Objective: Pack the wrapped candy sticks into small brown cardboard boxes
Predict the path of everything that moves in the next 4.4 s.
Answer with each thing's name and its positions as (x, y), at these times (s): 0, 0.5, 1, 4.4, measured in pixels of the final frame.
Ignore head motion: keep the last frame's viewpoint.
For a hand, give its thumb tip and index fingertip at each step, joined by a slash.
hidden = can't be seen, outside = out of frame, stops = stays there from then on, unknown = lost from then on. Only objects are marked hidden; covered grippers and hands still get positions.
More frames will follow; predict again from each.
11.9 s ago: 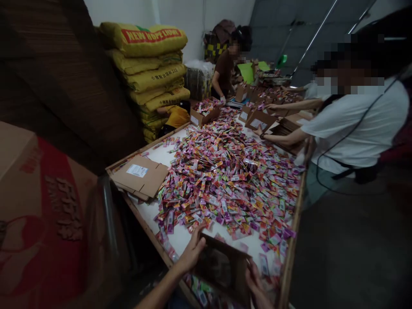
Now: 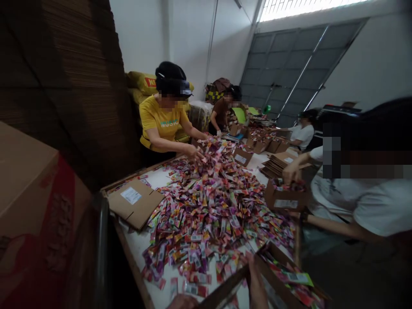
small brown cardboard box: hidden (228, 299) outside (182, 214)

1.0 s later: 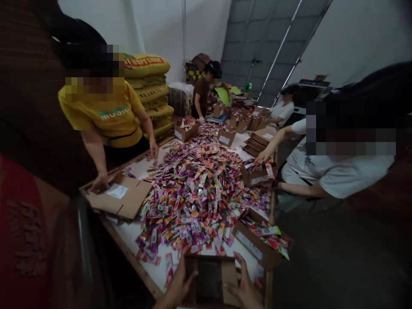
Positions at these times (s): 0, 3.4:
small brown cardboard box: (209, 280) (167, 200)
left hand: (194, 271)/(190, 250) (149, 214)/(159, 210)
right hand: (229, 284)/(233, 261) (167, 200)/(167, 204)

